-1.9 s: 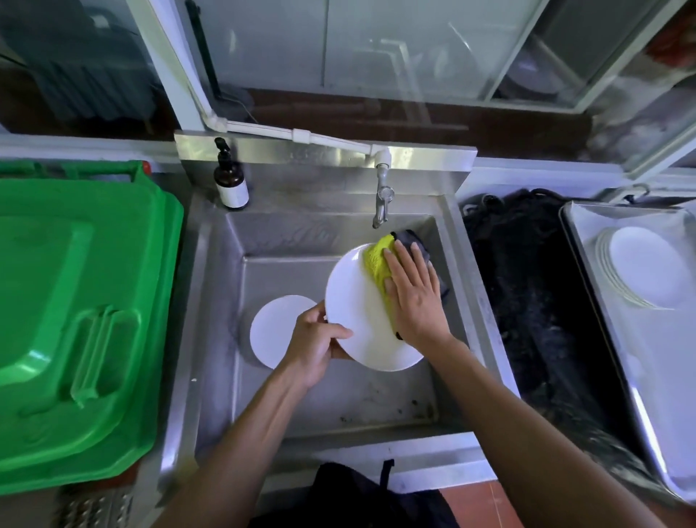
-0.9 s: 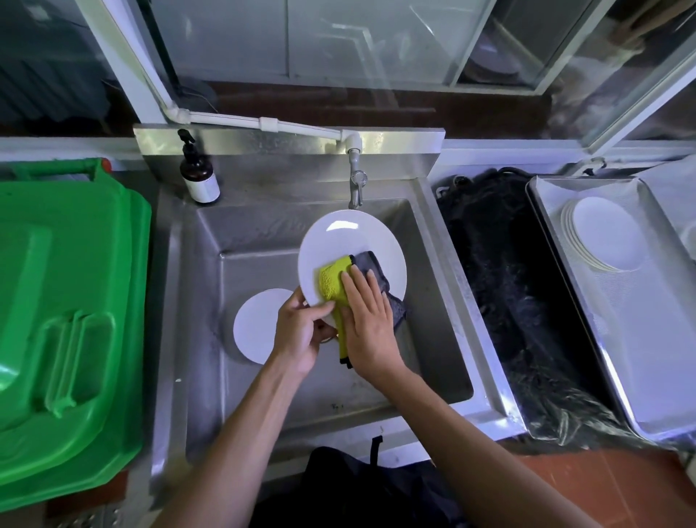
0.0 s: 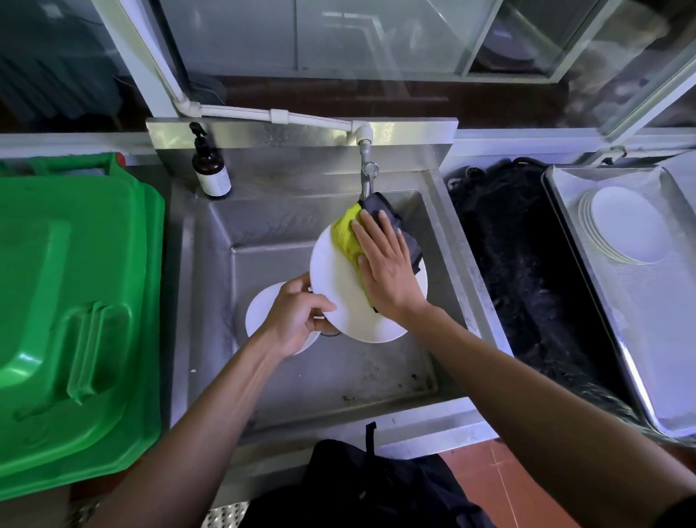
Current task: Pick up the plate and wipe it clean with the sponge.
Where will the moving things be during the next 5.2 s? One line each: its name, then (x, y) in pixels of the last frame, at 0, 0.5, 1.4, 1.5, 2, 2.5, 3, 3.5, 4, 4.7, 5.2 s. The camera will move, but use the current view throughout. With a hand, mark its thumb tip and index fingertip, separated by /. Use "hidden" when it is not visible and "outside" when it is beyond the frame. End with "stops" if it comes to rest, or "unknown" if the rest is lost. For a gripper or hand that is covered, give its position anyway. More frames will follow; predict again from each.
white round plate: (368, 281) (368, 283) (340, 259) (341, 256) (335, 258) (339, 267) (335, 287) (335, 289) (343, 277) (331, 257) (321, 261)
yellow and grey sponge cloth: (370, 234) (335, 246) (367, 261) (354, 269) (369, 276) (385, 265) (384, 273) (374, 261) (384, 266) (374, 272) (354, 272)
left hand: (333, 309)/(342, 289) (328, 307)/(334, 292) (326, 295)/(326, 272) (325, 289)/(324, 267) (316, 291)/(313, 271) (309, 303)/(317, 281) (300, 299)/(318, 276) (297, 290)/(337, 266) (305, 294)/(313, 270) (298, 261)/(302, 256) (302, 270)/(303, 251)
right hand: (363, 252)/(357, 222) (333, 270)/(319, 238) (364, 270)/(373, 243) (348, 281)/(355, 252) (361, 283)/(375, 256) (380, 262)/(403, 237) (377, 275)/(392, 242) (372, 267)/(371, 234) (395, 274)/(386, 251) (383, 281)/(374, 259) (353, 284)/(355, 242)

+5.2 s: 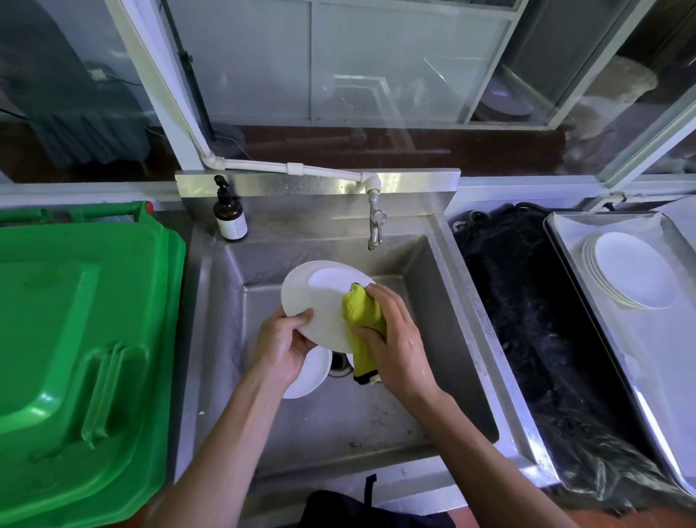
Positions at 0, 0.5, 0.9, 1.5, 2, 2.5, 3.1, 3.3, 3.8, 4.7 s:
white round plate: (332, 305) (345, 296) (341, 296) (344, 303) (356, 323) (368, 339) (364, 346) (356, 331) (350, 317) (359, 324)
yellow and grey sponge cloth: (363, 318) (359, 315) (360, 319) (385, 308) (387, 296) (358, 288) (353, 288) (363, 288) (364, 306) (395, 325)
left hand: (313, 314)/(315, 296) (334, 309)/(336, 295) (327, 314)/(327, 297) (324, 331)/(331, 309) (332, 348)/(340, 330) (346, 352)/(356, 333) (343, 353)/(352, 338) (339, 349)/(346, 331) (339, 333)/(345, 321) (336, 344)/(343, 327)
right hand: (362, 329)/(364, 289) (352, 320)/(354, 297) (354, 332)/(358, 300) (391, 301)/(397, 278) (395, 283)/(390, 260) (349, 298)/(341, 272) (353, 287)/(343, 266) (370, 283)/(367, 261) (361, 315)/(368, 287) (400, 322)/(407, 300)

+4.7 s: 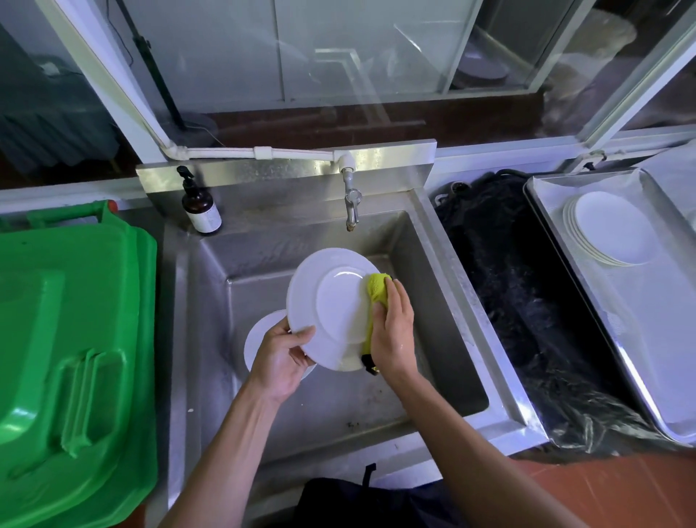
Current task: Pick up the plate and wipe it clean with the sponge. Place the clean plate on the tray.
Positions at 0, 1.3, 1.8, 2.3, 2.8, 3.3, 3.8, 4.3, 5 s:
white round plate: (336, 308) (453, 241) (551, 206) (614, 224) (613, 231) (607, 229) stops
yellow and grey sponge cloth: (376, 305) (502, 244) (636, 260) (683, 288) (680, 295) (670, 297) (671, 290) (575, 236) (413, 290)
left hand: (316, 330)/(323, 312) (433, 261)/(436, 261) (544, 223)/(577, 214) (610, 238)/(632, 236) (601, 255)/(634, 246) (584, 257)/(623, 245) (599, 255)/(608, 257) (504, 264)/(509, 265) (378, 332)/(370, 315)
right hand: (380, 302)/(387, 279) (509, 255)/(508, 227) (638, 270)/(647, 248) (682, 308)/(691, 282) (678, 310)/(685, 289) (667, 308)/(672, 292) (667, 303)/(673, 284) (581, 255)/(578, 228) (423, 298)/(411, 281)

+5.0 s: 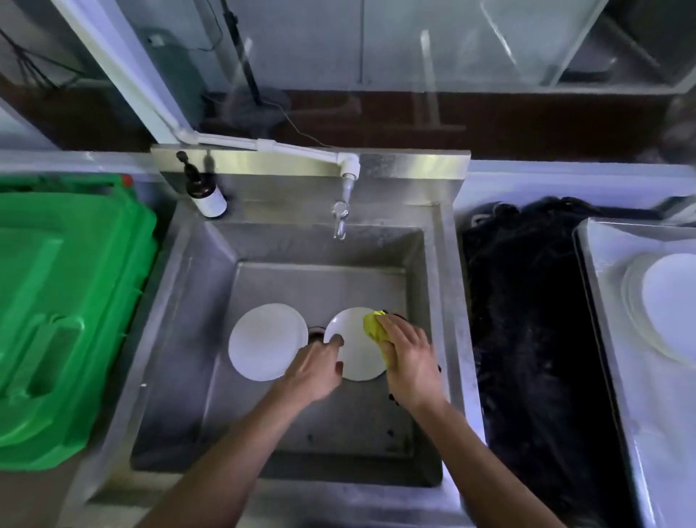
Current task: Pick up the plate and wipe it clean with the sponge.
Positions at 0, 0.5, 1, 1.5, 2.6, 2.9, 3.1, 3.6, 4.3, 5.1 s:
white round plate: (359, 343) (359, 343) (359, 343) (362, 345) (356, 345) (346, 340) (330, 332) (340, 334) (328, 322) (353, 309)
yellow and grey sponge cloth: (378, 329) (350, 334) (348, 331) (351, 330) (362, 343) (329, 339) (311, 335) (300, 315) (339, 285) (351, 332)
left hand: (337, 361)/(338, 339) (325, 362)/(327, 344) (330, 351)/(329, 345) (334, 346)/(335, 343) (335, 361)/(343, 346) (312, 367)/(324, 336) (297, 362)/(303, 331) (281, 357)/(304, 331) (283, 353)/(296, 321) (330, 358)/(329, 323)
right hand: (385, 341)/(380, 317) (357, 346)/(354, 326) (351, 340)/(351, 324) (354, 338)/(355, 323) (363, 355)/(358, 331) (328, 351)/(325, 328) (315, 354)/(315, 322) (291, 338)/(286, 306) (336, 297)/(343, 266) (337, 355)/(342, 314)

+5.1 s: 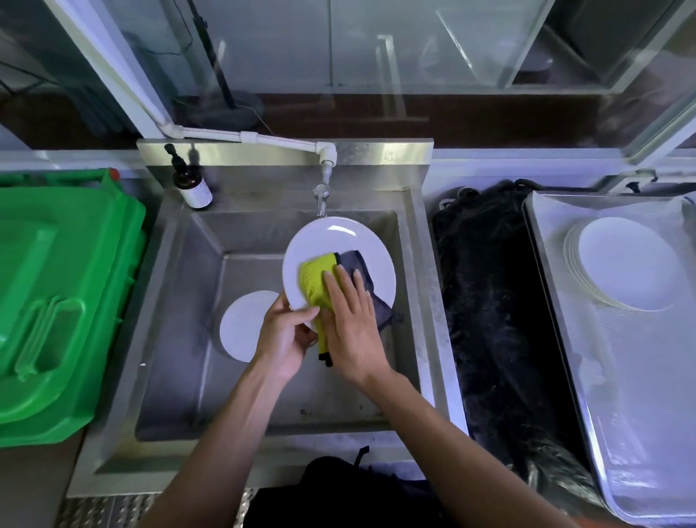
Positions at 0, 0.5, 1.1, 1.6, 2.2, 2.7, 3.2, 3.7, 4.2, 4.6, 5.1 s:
white round plate: (338, 273) (320, 299) (351, 331) (353, 333) (345, 329) (339, 315) (334, 303) (337, 306) (336, 327) (338, 340) (346, 325)
yellow and grey sponge cloth: (337, 288) (347, 302) (346, 278) (320, 310) (342, 278) (360, 297) (350, 326) (378, 315) (383, 305) (378, 306) (384, 305)
left hand: (321, 310)/(318, 284) (303, 343)/(299, 311) (319, 362)/(323, 329) (321, 365)/(325, 343) (320, 362)/(319, 324) (320, 354)/(317, 319) (311, 350)/(313, 312) (315, 354)/(314, 323) (303, 349)/(316, 321) (304, 348)/(335, 323) (307, 335)/(342, 312)
right hand: (327, 309)/(329, 274) (347, 319)/(347, 286) (340, 295)/(333, 263) (328, 340)/(311, 300) (337, 286)/(338, 255) (356, 306)/(364, 279) (342, 342)/(352, 309) (376, 315)/(388, 288) (379, 308)/(384, 274) (375, 315)/(371, 278) (397, 317)/(389, 293)

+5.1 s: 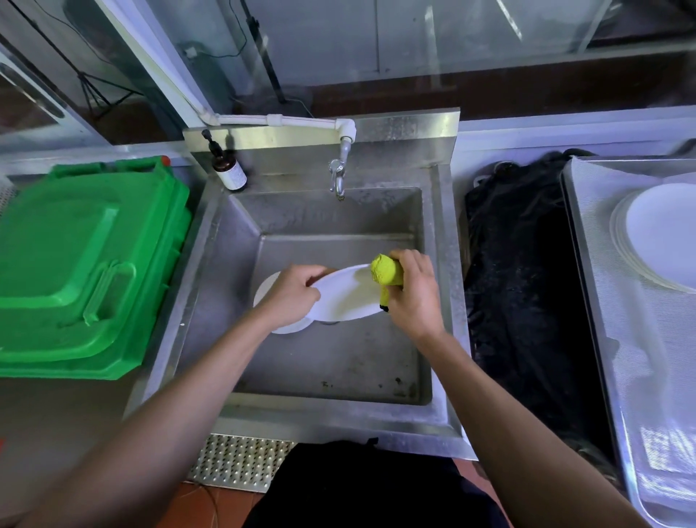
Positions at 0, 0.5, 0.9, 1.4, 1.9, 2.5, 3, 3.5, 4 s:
white round plate: (347, 293) (352, 278) (348, 276) (332, 280) (341, 272) (333, 269) (339, 272) (353, 283) (364, 307)
yellow and grey sponge cloth: (386, 274) (401, 271) (390, 286) (364, 289) (353, 285) (359, 292) (380, 275) (378, 257) (348, 266)
left hand: (310, 300)/(343, 280) (308, 272)/(336, 299) (322, 274)/(329, 272) (323, 285)/(325, 271) (330, 280)/(334, 264) (323, 284)/(325, 266) (325, 294)/(331, 270) (334, 303)/(344, 283) (338, 321)/(352, 301)
right hand: (399, 288)/(391, 263) (411, 284)/(404, 259) (410, 308)/(394, 276) (363, 299)/(368, 263) (358, 291)/(362, 264) (359, 297)/(366, 272) (387, 270)/(391, 248) (387, 254)/(384, 228) (341, 287)/(332, 256)

